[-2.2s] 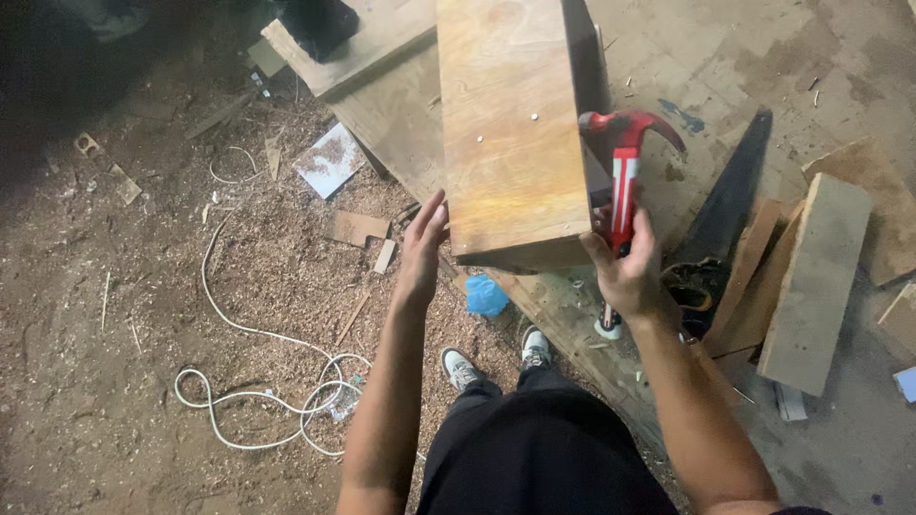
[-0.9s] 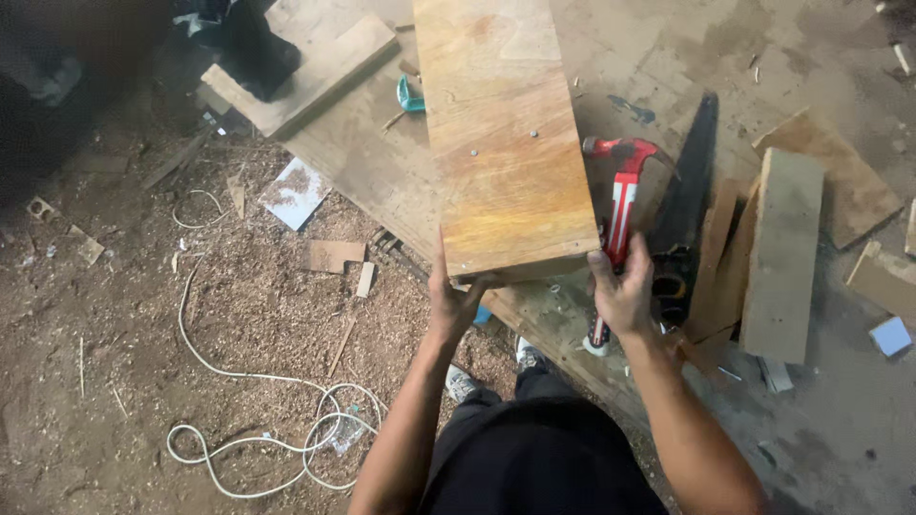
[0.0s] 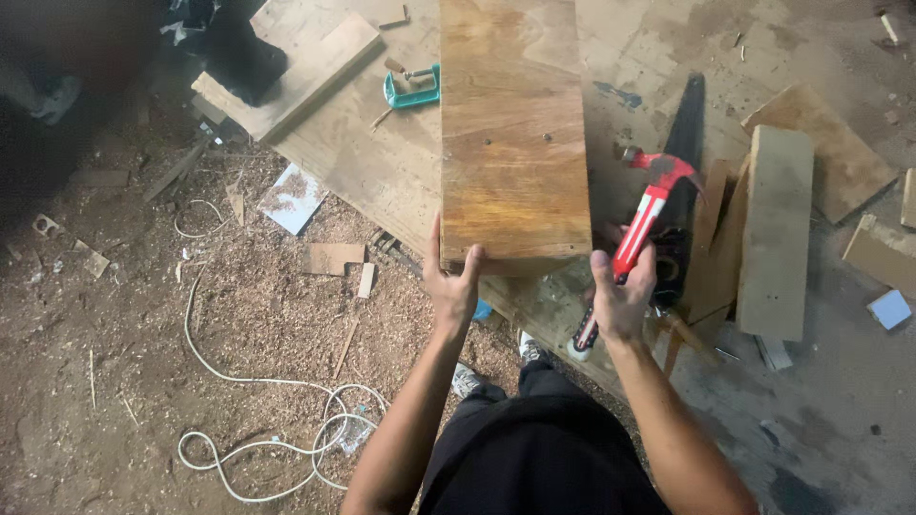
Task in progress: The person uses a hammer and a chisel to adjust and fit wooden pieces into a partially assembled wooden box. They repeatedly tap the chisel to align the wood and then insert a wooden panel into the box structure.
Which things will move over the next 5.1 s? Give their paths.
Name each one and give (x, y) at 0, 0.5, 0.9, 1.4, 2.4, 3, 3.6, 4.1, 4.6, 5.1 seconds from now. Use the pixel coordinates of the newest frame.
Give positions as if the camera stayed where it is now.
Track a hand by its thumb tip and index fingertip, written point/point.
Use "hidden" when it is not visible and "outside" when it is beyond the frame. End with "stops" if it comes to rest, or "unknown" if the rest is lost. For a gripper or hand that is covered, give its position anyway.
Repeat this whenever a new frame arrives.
red claw hammer: (641, 225) (611, 223) (608, 225) (620, 224) (655, 320) (648, 314) (652, 314) (632, 285) (571, 291) (590, 317)
pale wooden plank: (774, 232) (774, 232) (774, 232) (774, 232) (774, 232) (789, 231) (832, 226) (824, 212) (829, 226) (834, 190)
wooden-handled chisel: (687, 336) (687, 336) (687, 336) (687, 336) (687, 336) (687, 336) (687, 336) (687, 336) (687, 336) (667, 323)
left hand: (482, 246)/(436, 210) (472, 248)/(434, 216) (496, 270)/(430, 220) (500, 262)/(424, 233) (673, 300)/(662, 314) (676, 299)/(661, 304) (677, 300)/(664, 305) (652, 271)/(640, 284) (589, 273)/(586, 273) (618, 301)/(602, 309)
right hand: (596, 256)/(620, 234) (557, 246)/(584, 240) (555, 246)/(582, 238) (569, 245)/(597, 235) (698, 346)/(692, 345) (753, 325)/(770, 324) (722, 306)/(751, 311) (756, 306)/(760, 311) (732, 326)/(746, 325) (637, 345)/(637, 330)

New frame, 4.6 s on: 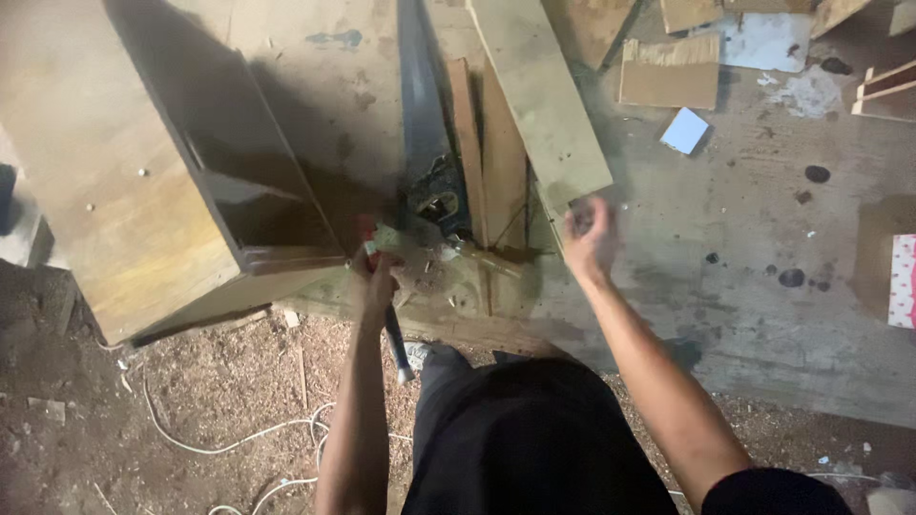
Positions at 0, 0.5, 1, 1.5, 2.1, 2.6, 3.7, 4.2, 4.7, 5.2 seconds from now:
red claw hammer: (381, 279) (429, 284) (393, 273) (395, 274) (417, 263) (417, 263) (421, 255) (417, 260) (380, 283) (361, 308)
pale wooden plank: (540, 93) (518, 64) stops
hand saw: (426, 129) (426, 129) (426, 129) (426, 129) (497, 80) (489, 80) stops
wooden-handled chisel: (495, 263) (474, 263) (429, 285) stops
small metal nail: hidden hidden hidden hidden hidden hidden hidden (452, 191) (397, 268) (365, 320)
left hand: (387, 253)/(389, 253) (445, 256)/(441, 268) (399, 245)/(389, 244) (407, 253)/(385, 249) (422, 246)/(415, 248) (422, 248)/(416, 245) (426, 245)/(420, 246) (421, 246)/(418, 242) (400, 289)/(378, 256) (372, 326)/(370, 313)
right hand: (568, 215)/(585, 206) (490, 283)/(493, 265) (451, 280)/(444, 265) (466, 222)/(453, 204) (586, 181)/(572, 143) (468, 191)/(463, 180) (471, 203)/(466, 193) (455, 197)/(450, 182) (404, 262)/(404, 251) (381, 319)/(375, 316)

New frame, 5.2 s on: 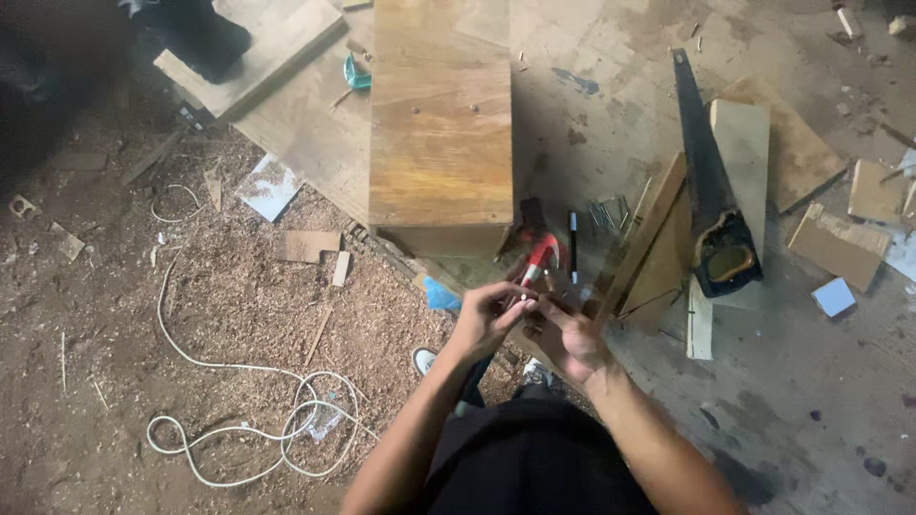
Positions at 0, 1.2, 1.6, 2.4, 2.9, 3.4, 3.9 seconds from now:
red claw hammer: (527, 286) (509, 247) (526, 222) (522, 210) stops
small metal nail: (524, 298) hidden (436, 202) (443, 206) stops
left hand: (528, 305)/(531, 295) (487, 256)/(481, 260) (433, 212)/(433, 203) (440, 216)/(439, 206) stops
right hand: (542, 304)/(532, 299) (508, 291)/(499, 272) (519, 262)/(513, 264) (519, 245)/(514, 246) stops

